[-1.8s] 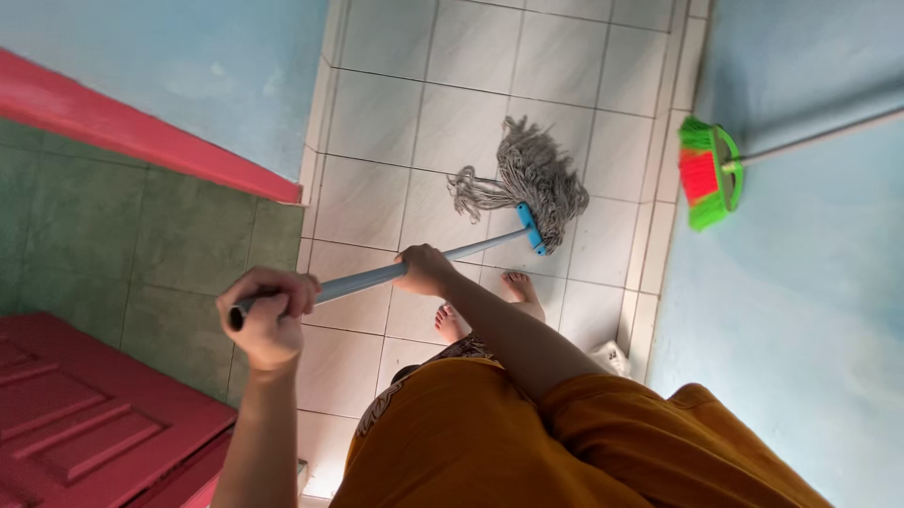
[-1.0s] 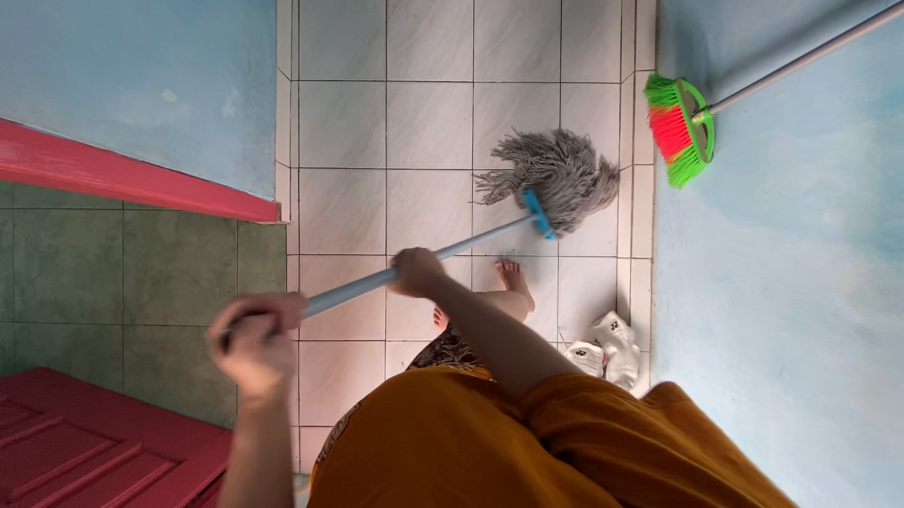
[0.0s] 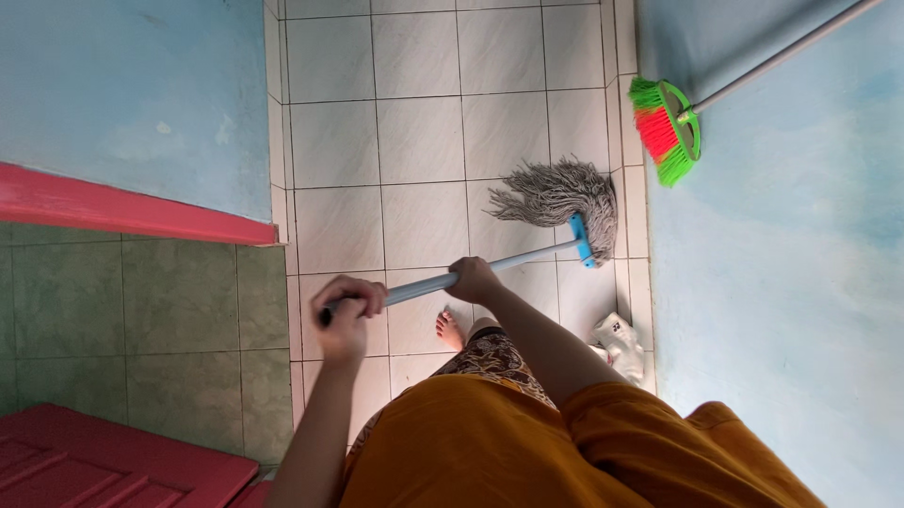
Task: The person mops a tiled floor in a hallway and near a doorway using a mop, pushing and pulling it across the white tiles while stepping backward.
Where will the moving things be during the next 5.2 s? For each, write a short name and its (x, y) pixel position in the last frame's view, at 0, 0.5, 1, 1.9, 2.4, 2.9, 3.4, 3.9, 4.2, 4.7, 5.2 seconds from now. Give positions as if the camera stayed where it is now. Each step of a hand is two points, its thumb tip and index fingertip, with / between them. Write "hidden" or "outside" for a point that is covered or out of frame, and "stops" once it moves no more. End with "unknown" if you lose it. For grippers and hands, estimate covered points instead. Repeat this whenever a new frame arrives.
string mop with grey handle and blue clamp: (516, 260) (388, 273) (519, 288) (523, 259) (448, 279) (336, 305) (407, 273) (511, 259) (495, 264) (367, 287) (489, 270)
left hand: (357, 304)/(367, 298) (132, 360)/(143, 354) (378, 339)/(383, 334) (408, 321)/(416, 313) (304, 355)/(304, 348) (94, 439)/(110, 427) (213, 327)/(221, 317) (385, 299)/(391, 292) (361, 314)/(366, 308) (140, 372)/(156, 366) (353, 310)/(359, 304)
right hand: (447, 283)/(453, 283) (309, 310)/(322, 312) (454, 319)/(463, 316) (473, 294)/(481, 293) (405, 320)/(414, 322) (279, 362)/(288, 363) (348, 307)/(352, 308) (461, 290)/(464, 291) (439, 299)/(449, 301) (300, 335)/(305, 332) (438, 297)/(443, 301)

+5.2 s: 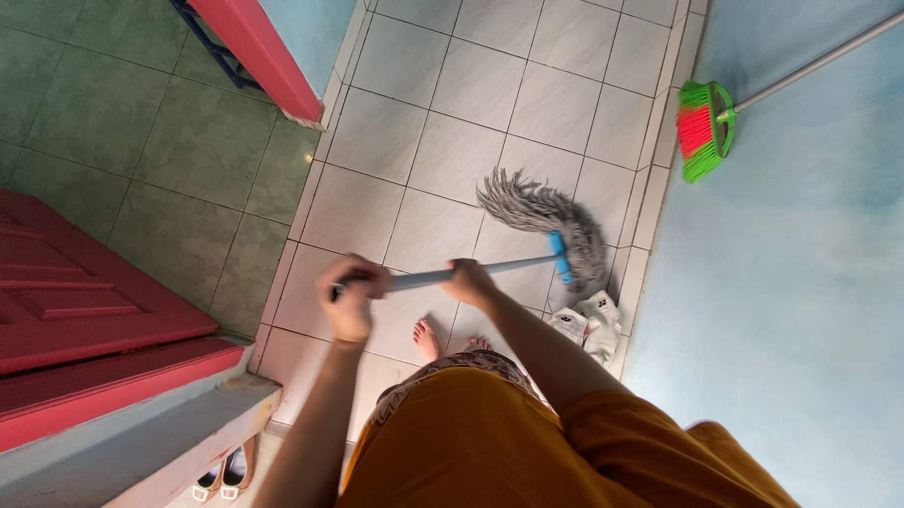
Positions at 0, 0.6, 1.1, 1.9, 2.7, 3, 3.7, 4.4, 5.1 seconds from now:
string mop with grey handle and blue clamp: (506, 265) (470, 268) (506, 262) (546, 259) (377, 271) (380, 280) (461, 272) (514, 266) (331, 373)
left hand: (366, 285)/(373, 281) (320, 287)/(324, 283) (378, 276)/(387, 270) (438, 283)/(446, 281) (189, 332)/(196, 327) (208, 332)/(221, 320) (338, 308)/(345, 303) (415, 326)/(424, 320) outside
right hand: (444, 279)/(449, 284) (408, 284)/(417, 285) (444, 274)/(454, 277) (488, 281)/(494, 281) (329, 307)/(337, 307) (329, 311)/(339, 310) (406, 296)/(417, 297) (466, 298)/(475, 294) (302, 438)/(307, 433)

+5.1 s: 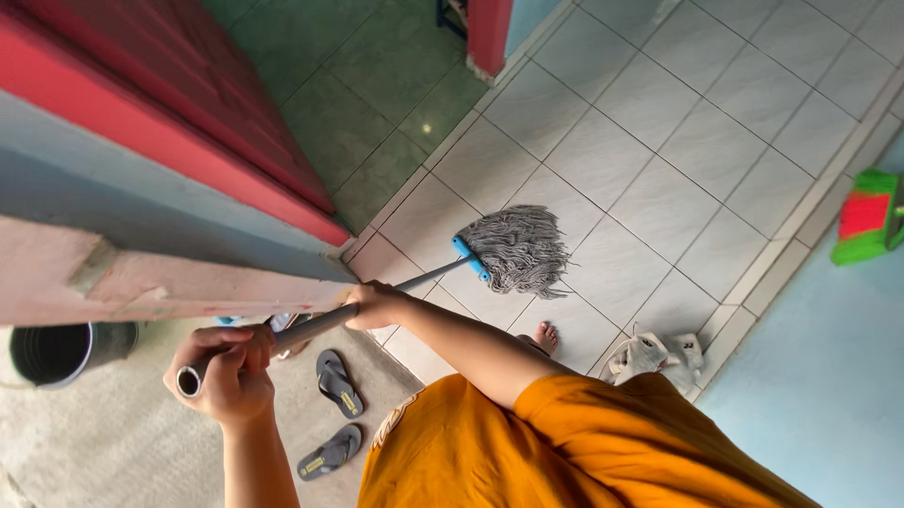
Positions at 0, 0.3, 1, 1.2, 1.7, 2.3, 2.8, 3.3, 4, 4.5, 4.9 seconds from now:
string mop with grey handle and blue clamp: (418, 279) (437, 297) (540, 270) (541, 276) (501, 329) outside (451, 448) (473, 380) outside (396, 496) (387, 487)
left hand: (233, 354)/(249, 344) (259, 408)/(271, 394) (468, 397)/(473, 382) (474, 403)/(479, 389) (426, 481)/(430, 468) outside outside outside outside outside outside
right hand: (354, 322)/(357, 320) (377, 349)/(385, 348) (500, 325)/(504, 322) (504, 328)/(509, 324) (471, 373)/(476, 370) outside (431, 491)/(440, 482) (462, 413)/(462, 409) outside outside outside

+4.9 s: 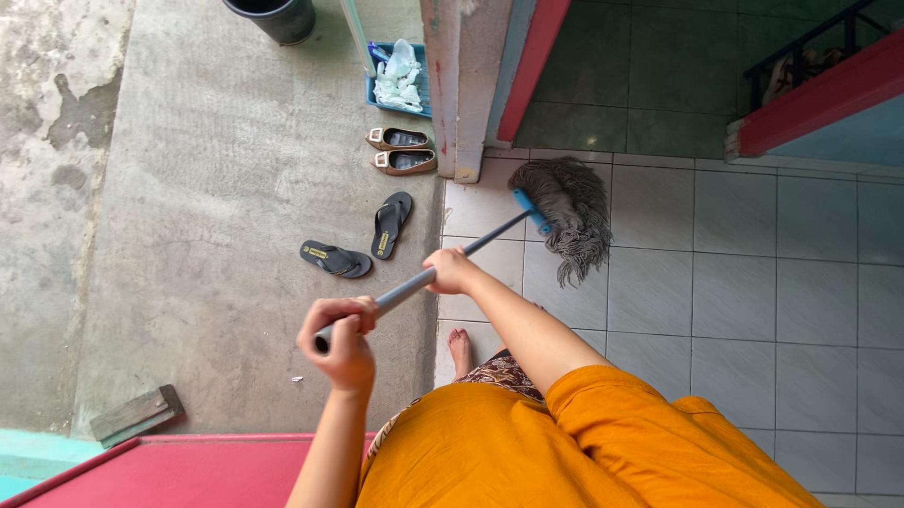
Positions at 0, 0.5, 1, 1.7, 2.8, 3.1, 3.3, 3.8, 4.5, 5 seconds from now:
string mop with grey handle and blue clamp: (483, 240) (397, 272) (448, 254) (494, 232) (550, 218) (594, 229) (613, 251) (512, 260) (605, 287) (643, 298)
left hand: (347, 317)/(355, 312) (218, 375)/(223, 367) (313, 360)/(319, 351) (397, 359)/(399, 350) (455, 290)/(464, 284) (501, 274)/(509, 272) (509, 267)/(515, 266) (369, 287)/(378, 286) (478, 280)/(490, 281) (541, 285)/(556, 285)
right hand: (426, 282)/(432, 281) (347, 318)/(352, 316) (403, 303)/(410, 303) (457, 292)/(461, 289) (493, 259)/(498, 259) (528, 259)/(538, 257) (541, 268)/(548, 269) (433, 278)/(443, 280) (513, 288)/(518, 292) (547, 291)/(551, 295)

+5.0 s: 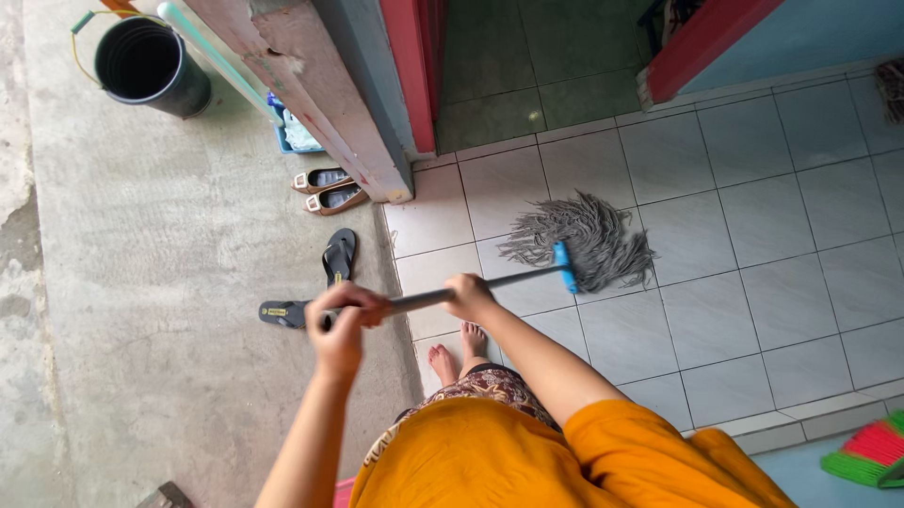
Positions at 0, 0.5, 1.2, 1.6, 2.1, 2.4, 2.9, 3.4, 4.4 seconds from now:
string mop with grey handle and blue clamp: (508, 279) (468, 283) (605, 273) (545, 229) (545, 238) (580, 272) (537, 216) (567, 274) (525, 208)
left hand: (359, 311)/(373, 307) (256, 320)/(272, 314) (494, 264)/(504, 262) (409, 176)/(421, 175) (417, 126)/(431, 129) (482, 192)/(495, 192) (444, 84)/(455, 89) (492, 157)/(502, 161) (423, 113)/(432, 112)
right hand: (443, 296)/(450, 298) (377, 298)/(389, 306) (530, 277)/(535, 282) (465, 225)/(468, 230) (460, 208)/(461, 221) (503, 247)/(505, 253) (458, 178)/(459, 192) (496, 233)/(494, 243) (444, 186)/(448, 197)

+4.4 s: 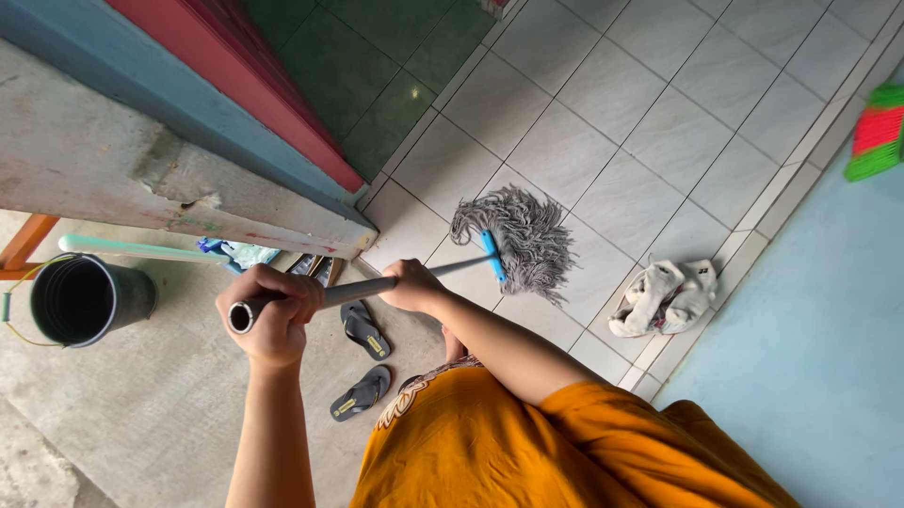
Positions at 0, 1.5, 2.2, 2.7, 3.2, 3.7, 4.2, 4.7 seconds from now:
string mop with grey handle and blue clamp: (446, 268) (419, 251) (462, 293) (455, 303) (450, 299) (474, 303) (541, 296) (541, 269)
left hand: (286, 303)/(293, 298) (248, 242)/(258, 239) (293, 291)/(303, 287) (291, 295)/(300, 295) (298, 296)/(302, 299) (350, 268)/(353, 270) (431, 272)/(438, 271) (374, 228)/(382, 228)
right hand: (379, 285)/(390, 290) (349, 250)/(359, 254) (390, 285)/(396, 292) (388, 287)/(395, 293) (386, 287)/(394, 293) (418, 283)/(422, 289) (471, 290)/(478, 294) (444, 264)/(452, 271)

